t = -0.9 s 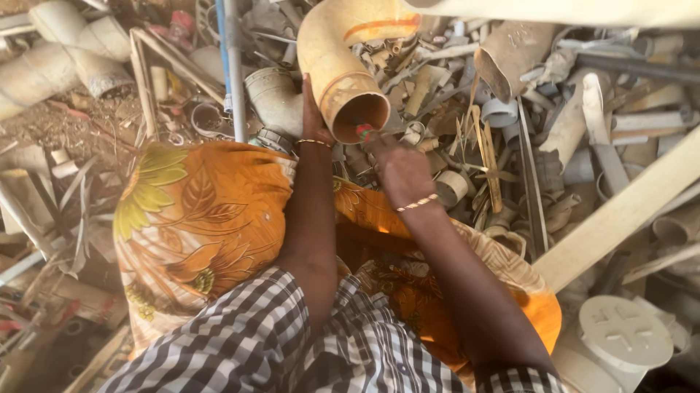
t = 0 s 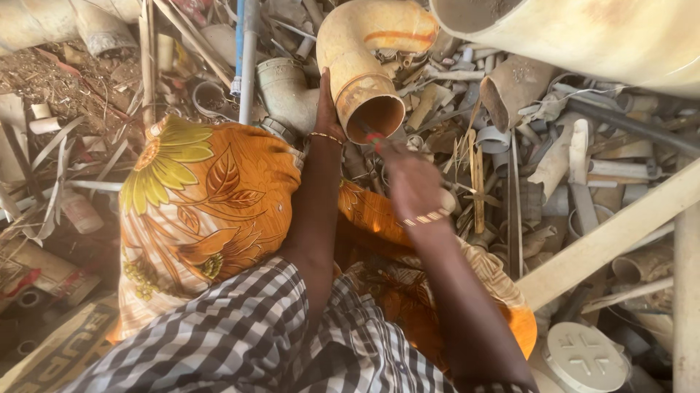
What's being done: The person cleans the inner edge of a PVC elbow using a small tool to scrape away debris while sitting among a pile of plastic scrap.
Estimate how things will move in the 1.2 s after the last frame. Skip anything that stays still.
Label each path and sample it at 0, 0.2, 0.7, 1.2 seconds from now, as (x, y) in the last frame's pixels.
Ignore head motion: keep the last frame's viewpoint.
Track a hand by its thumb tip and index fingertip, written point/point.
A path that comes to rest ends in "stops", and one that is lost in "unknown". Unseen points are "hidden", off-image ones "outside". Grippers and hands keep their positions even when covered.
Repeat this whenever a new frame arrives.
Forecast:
cream PVC elbow pipe: (359, 57) (357, 57) (345, 54) (356, 28)
scraping knife with red, green and blue handle: (377, 142) (393, 147) (377, 143) (405, 131)
left hand: (325, 69)/(351, 68) (324, 66)/(349, 63) (331, 67)/(355, 56) (342, 35)/(363, 29)
right hand: (398, 158)/(380, 135) (410, 161)/(393, 141) (385, 171)/(384, 142) (423, 158)/(418, 128)

